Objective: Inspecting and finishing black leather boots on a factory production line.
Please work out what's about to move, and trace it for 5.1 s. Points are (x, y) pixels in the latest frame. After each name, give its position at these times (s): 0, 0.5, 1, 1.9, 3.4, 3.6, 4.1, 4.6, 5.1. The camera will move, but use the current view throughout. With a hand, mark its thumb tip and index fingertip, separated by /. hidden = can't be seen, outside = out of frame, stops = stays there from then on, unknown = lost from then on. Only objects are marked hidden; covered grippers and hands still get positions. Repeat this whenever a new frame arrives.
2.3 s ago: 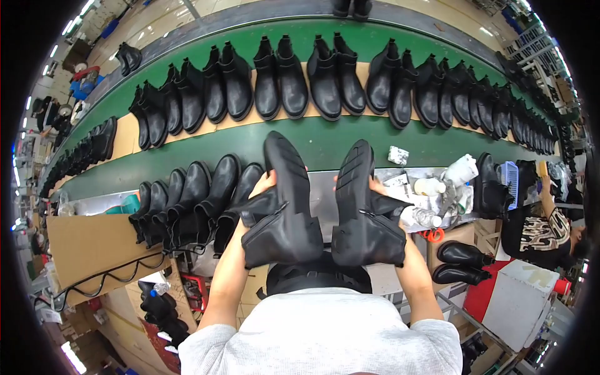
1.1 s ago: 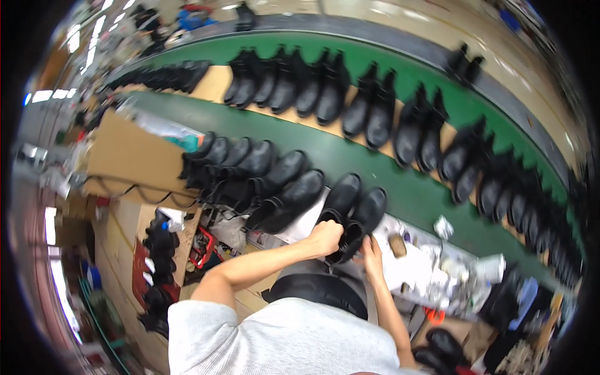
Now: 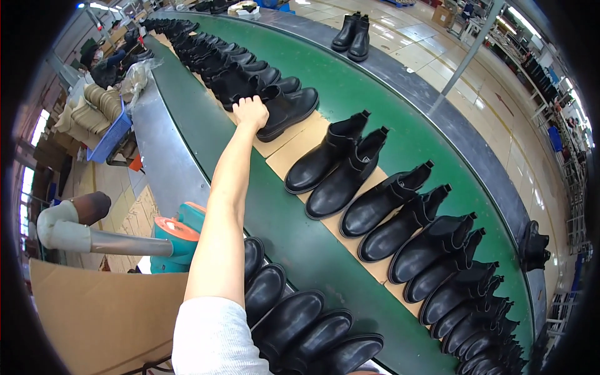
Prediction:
black leather ankle boot: (277, 92) (266, 97) (266, 97) hidden hidden hidden hidden hidden hidden
black leather ankle boot: (255, 82) (255, 82) (235, 85) (474, 372) outside outside stops
white sponge with black stains: outside outside outside outside (366, 372) outside outside outside outside
left hand: (260, 105)/(255, 102) (225, 94)/(221, 77) (213, 84)/(212, 84) outside outside outside outside outside outside
right hand: outside/(400, 367) (400, 357)/(428, 340) unknown

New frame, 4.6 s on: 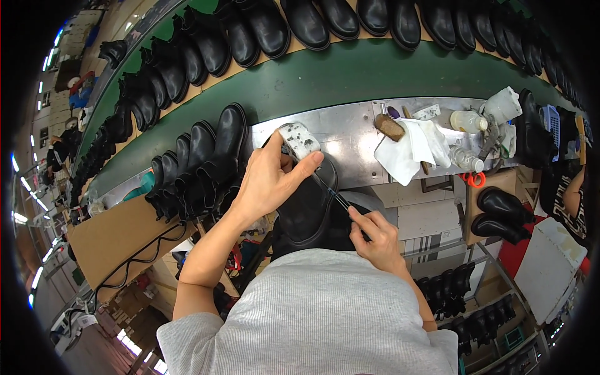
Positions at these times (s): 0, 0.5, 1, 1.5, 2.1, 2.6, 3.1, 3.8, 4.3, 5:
black leather ankle boot: (306, 204) (306, 204) (306, 205) (305, 204) (306, 205) (280, 192) (281, 191) (292, 170) (295, 174) (286, 170)
white sponge with black stains: (299, 141) (300, 140) (300, 141) (301, 141) (295, 144) (454, 104) stops
black touch-up pen: (343, 202) (345, 204) (344, 200) (344, 199) (343, 182) (454, 130) (452, 142) stops
left hand: (322, 157)/(295, 149) (323, 156)/(296, 145) (322, 157)/(297, 146) (323, 156)/(299, 144) (316, 170)/(294, 145) (255, 248)/(245, 254) (253, 257)/(240, 263) (238, 203)/(222, 195) (275, 222)/(287, 189) (260, 212)/(277, 184)
right hand: (357, 225)/(354, 210) (360, 228)/(357, 213) (358, 224)/(354, 208) (358, 224)/(355, 209) (360, 208)/(358, 190) (444, 143)/(461, 132) (322, 195)/(294, 195) (329, 155)/(378, 116) (300, 185)/(379, 121) (441, 159)/(453, 143)

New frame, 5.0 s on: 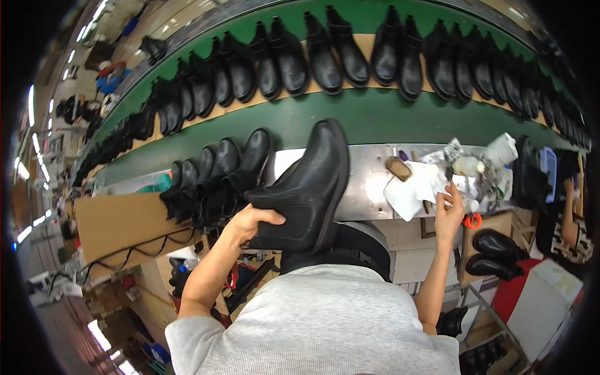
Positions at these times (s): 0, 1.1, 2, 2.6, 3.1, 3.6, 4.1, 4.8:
black leather ankle boot: (305, 192) (321, 175) (316, 181) (264, 153) (104, 107) (97, 133) (125, 127) hidden
black leather ankle boot: (160, 108) (160, 108) (160, 108) (160, 108) (160, 108) (160, 108) (160, 108) (132, 86)
black leather ankle boot: (173, 104) (173, 104) (173, 104) (173, 104) (173, 104) (173, 104) (173, 104) (147, 89)
white cloth: (409, 194) (386, 204) (401, 189) (409, 192) stops
left hand: (277, 225)/(295, 204) (308, 212)/(321, 185) (307, 224)/(318, 205) (257, 161)/(260, 147) (100, 112)/(94, 117) (97, 141)/(97, 140) (118, 129)/(116, 135) (127, 92)/(122, 88)
right hand: (440, 197)/(451, 183) (388, 187)/(393, 184) (403, 204)/(398, 185) (427, 171)/(437, 149) (356, 190)/(353, 166) (354, 210)/(366, 185) (372, 220)/(385, 205) (313, 172)/(334, 166)

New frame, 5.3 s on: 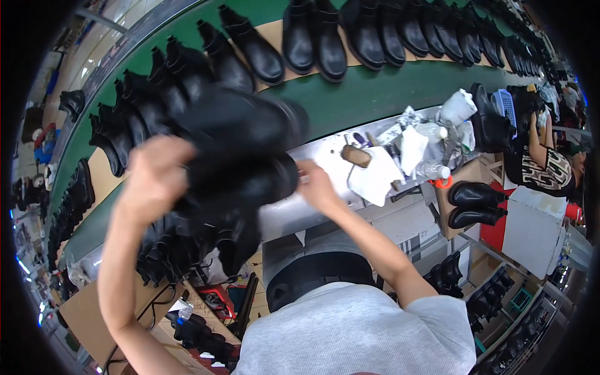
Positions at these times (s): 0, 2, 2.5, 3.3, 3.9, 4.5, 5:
black leather ankle boot: (239, 185) (320, 172) (320, 172) (320, 172) (325, 162) (310, 170) (353, 159)
black leather ankle boot: (239, 127) (289, 187) (284, 184) (286, 185) (302, 187) (274, 158) (277, 182)
purple thread snips: hidden (364, 246) (343, 228) (428, 171) (404, 163) stops
left hand: (176, 175)/(170, 168) (326, 215)/(327, 210) (328, 216)/(330, 212) (327, 218)/(325, 206) (250, 205)/(283, 198) (283, 178)/(303, 165) (254, 176)/(287, 171)
right hand: (296, 176)/(296, 163) (365, 225)/(354, 235) (344, 225)/(355, 246) (420, 170)/(426, 175) (336, 154)/(331, 159) (348, 137)/(330, 127) (363, 145)/(340, 152)

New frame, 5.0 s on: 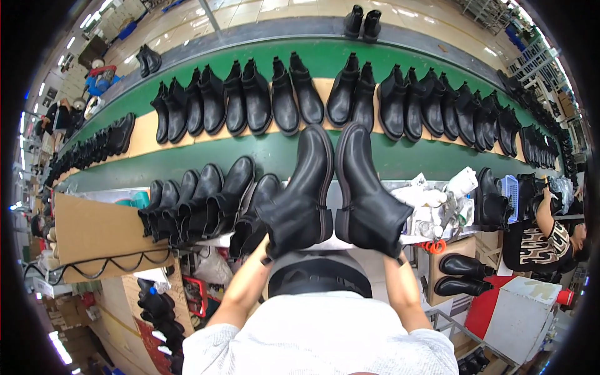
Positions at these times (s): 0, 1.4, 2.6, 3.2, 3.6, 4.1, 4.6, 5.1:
black leather ankle boot: (366, 195) (360, 208) (359, 213) (339, 199) (275, 174) (129, 97) (138, 126) (138, 126)
black leather ankle boot: (302, 192) (288, 211) (284, 204) (308, 195) (256, 143) (115, 87) (129, 128) (129, 128)
left hand: (286, 183)/(313, 186) (272, 188)/(301, 192) (278, 169)/(303, 170) (330, 233)/(321, 232) (238, 161)/(232, 154) (116, 105)/(116, 103) (126, 110)/(123, 113) (158, 103)/(159, 101)
right hand: (376, 187)/(357, 190) (367, 206)/(349, 198) (367, 195)/(355, 192) (351, 202)/(347, 206) (347, 209)/(350, 206) (294, 221)/(303, 227) (287, 219)/(294, 226) (285, 214)/(286, 224)

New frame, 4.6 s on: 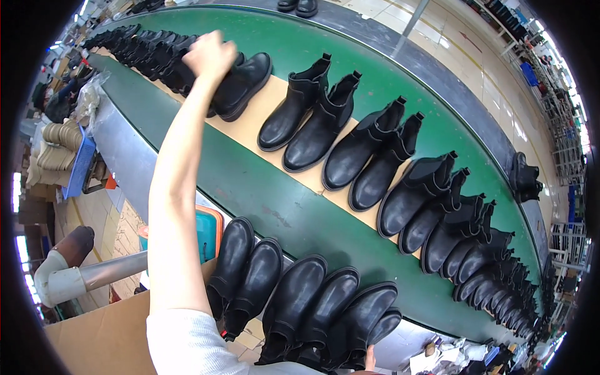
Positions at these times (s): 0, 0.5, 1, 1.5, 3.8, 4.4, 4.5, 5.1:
black leather ankle boot: (292, 105) (297, 102) (481, 326) (396, 340) (412, 352) outside stops
black leather ankle boot: (321, 125) (323, 119) (472, 314) (381, 347) (402, 370) outside stops
small brown brush: (430, 349) (430, 349) (430, 349) (430, 349) (430, 349) (430, 349) (430, 349) outside
left hand: (237, 46)/(228, 45) (310, 90)/(311, 86) (446, 350)/(449, 349) (377, 345)/(366, 334) outside/(404, 373) outside/(435, 344) outside/(439, 347) outside/(438, 347)
right hand: (373, 343)/(366, 337) (374, 338)/(361, 333) (479, 349)/(478, 326) (422, 346)/(405, 336) (418, 359)/(402, 355) (440, 364)/(443, 350) (442, 346)/(448, 340) outside/(447, 371)

